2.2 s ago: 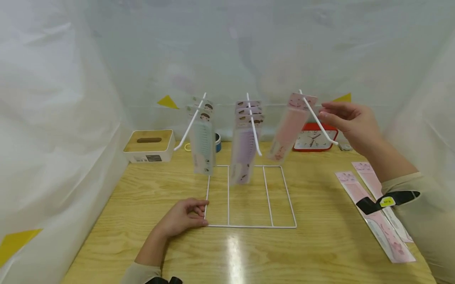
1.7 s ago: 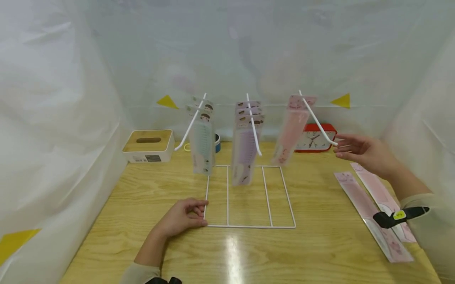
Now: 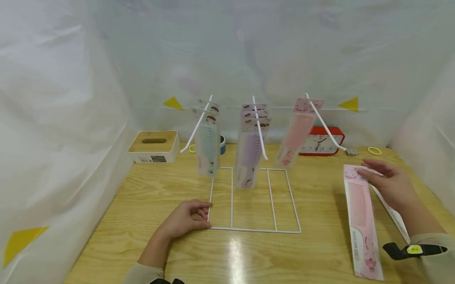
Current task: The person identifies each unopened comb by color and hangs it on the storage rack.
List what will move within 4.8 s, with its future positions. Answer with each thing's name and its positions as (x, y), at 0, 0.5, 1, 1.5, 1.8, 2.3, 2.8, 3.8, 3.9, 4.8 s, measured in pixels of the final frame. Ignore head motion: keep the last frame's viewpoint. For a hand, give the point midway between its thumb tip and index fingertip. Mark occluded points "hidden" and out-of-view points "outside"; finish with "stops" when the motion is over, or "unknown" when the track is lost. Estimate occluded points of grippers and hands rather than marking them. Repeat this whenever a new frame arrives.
pink packaged comb: (361, 219) (348, 199) (328, 188) (327, 181) (316, 164) (308, 151) (302, 146) stops
pink packaged comb: (391, 211) (391, 211) (391, 211) (391, 211) (391, 211) (391, 211) (391, 211) (391, 211) (386, 198) (367, 213)
right hand: (362, 166) (377, 160) (364, 153) (354, 144) (346, 134) (330, 117) (343, 120) (367, 168) (371, 169) (356, 174)

